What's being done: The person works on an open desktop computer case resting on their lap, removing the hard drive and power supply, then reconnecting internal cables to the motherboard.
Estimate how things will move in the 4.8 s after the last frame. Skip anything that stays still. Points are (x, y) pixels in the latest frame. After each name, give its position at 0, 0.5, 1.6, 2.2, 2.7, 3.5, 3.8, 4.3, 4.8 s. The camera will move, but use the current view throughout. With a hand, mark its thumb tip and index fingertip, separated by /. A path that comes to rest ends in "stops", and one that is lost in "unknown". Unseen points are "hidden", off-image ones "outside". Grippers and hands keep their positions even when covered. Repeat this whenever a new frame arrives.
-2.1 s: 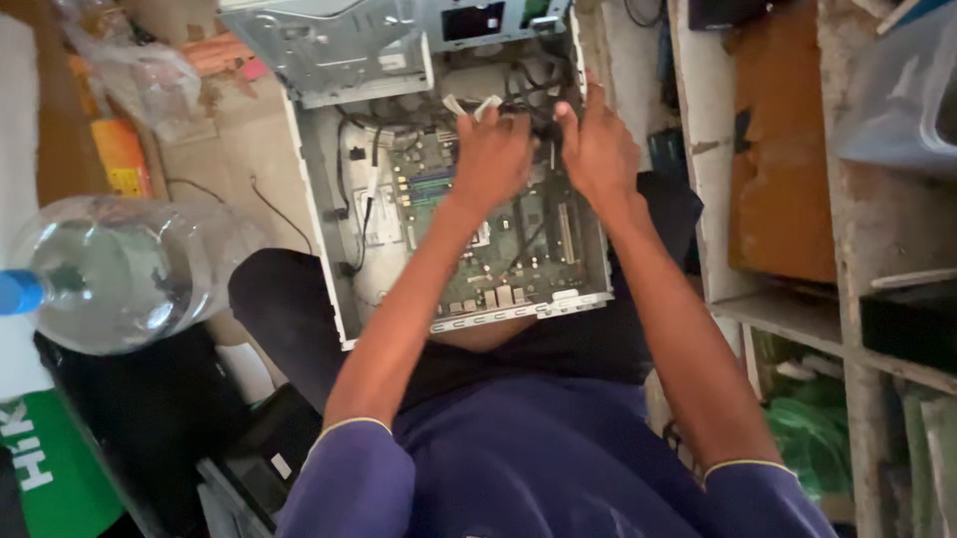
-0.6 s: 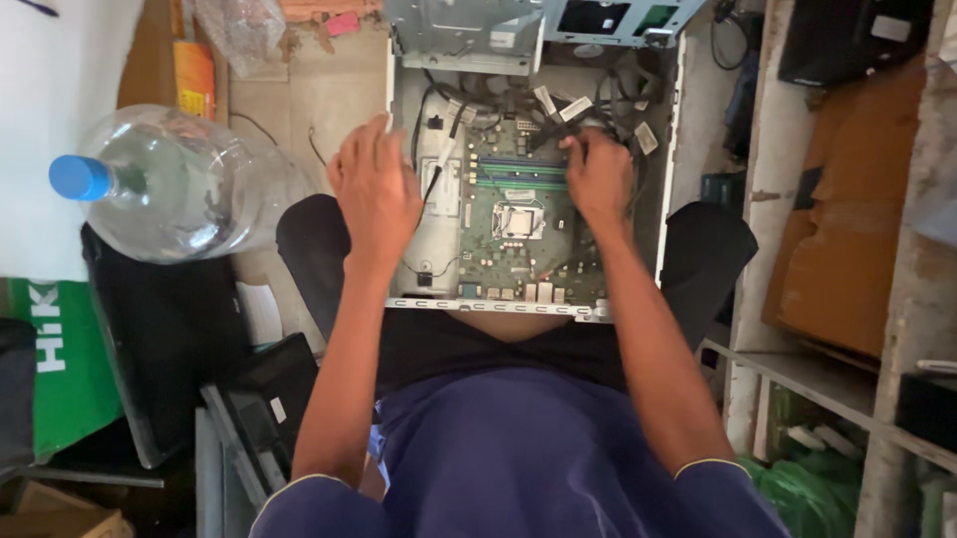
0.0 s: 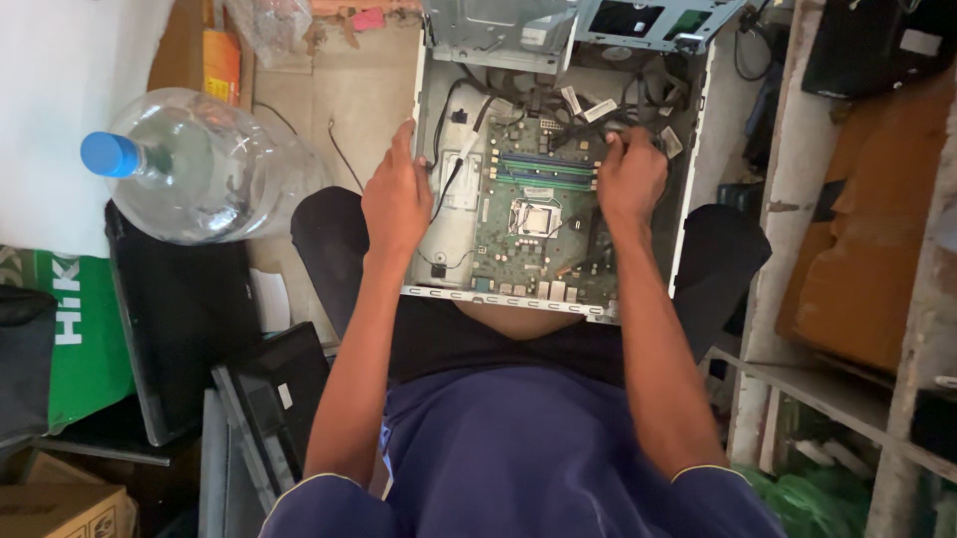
right hand: (612, 135)/(620, 144) (594, 157)/(603, 157) (669, 128)/(650, 107) (664, 119)/(667, 116) (686, 114)/(683, 102) (582, 87)/(582, 60) (563, 98)/(580, 47) (539, 103)/(575, 37) (532, 73)/(556, 38)

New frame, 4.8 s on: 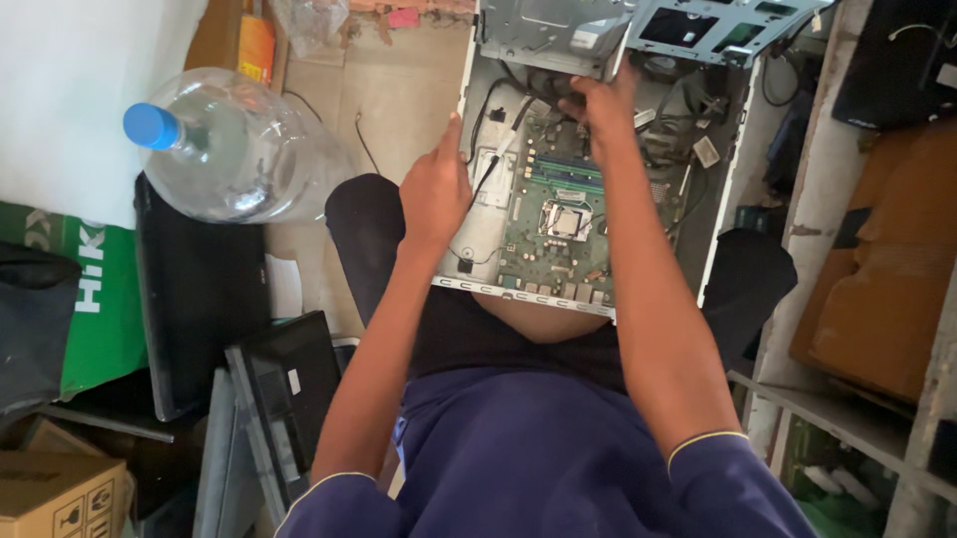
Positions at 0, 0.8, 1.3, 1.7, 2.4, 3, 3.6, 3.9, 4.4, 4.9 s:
black cable bundle with white tags: (655, 131) (649, 139) (652, 136) (659, 141) (676, 127) (675, 138) stops
left hand: (459, 159)/(452, 115) (460, 159)/(455, 114) (459, 160)/(454, 114) (459, 160)/(455, 116) (658, 165)/(674, 155) (668, 145)/(675, 142) (666, 163)/(673, 154) (666, 166)/(692, 149) (681, 154)/(680, 152) (681, 155)/(695, 146)
right hand: (574, 83)/(600, 51) (652, 134)/(669, 106) (668, 133)/(685, 93) (716, 106)/(714, 95) (740, 128)/(735, 104) (736, 128)/(730, 107) (736, 131)/(732, 107) (738, 128)/(732, 109) (743, 123)/(736, 111) (745, 122)/(739, 108)

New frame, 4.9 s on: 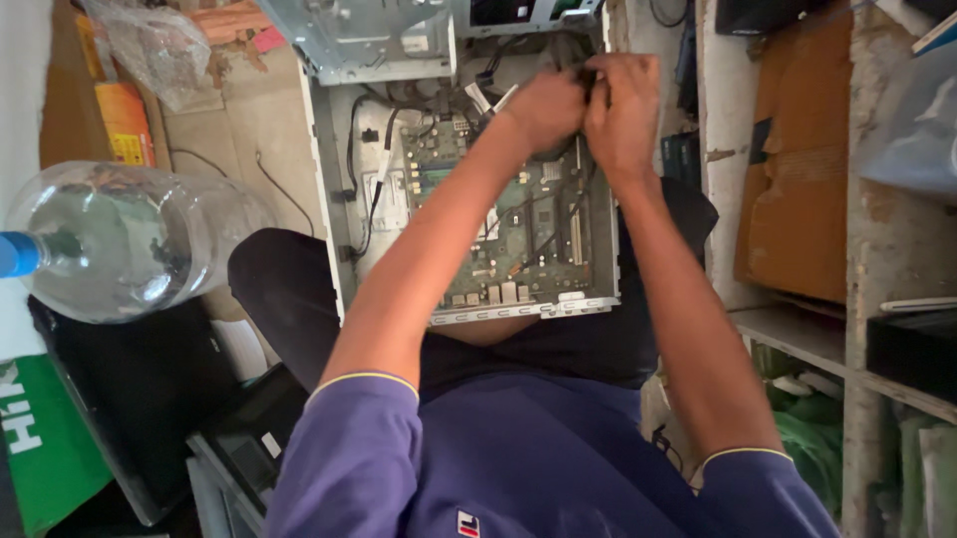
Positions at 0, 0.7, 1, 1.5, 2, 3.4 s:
left hand: (571, 116)/(582, 102) (545, 169)/(542, 163) (574, 113)/(570, 110) (538, 168)/(553, 147) (551, 88)/(547, 80) (561, 139)/(578, 115)
right hand: (605, 76)/(593, 64) (612, 110)/(595, 91) (579, 120)/(589, 96) (629, 24)/(610, 64) (624, 25)/(609, 62) (609, 25)/(607, 46)

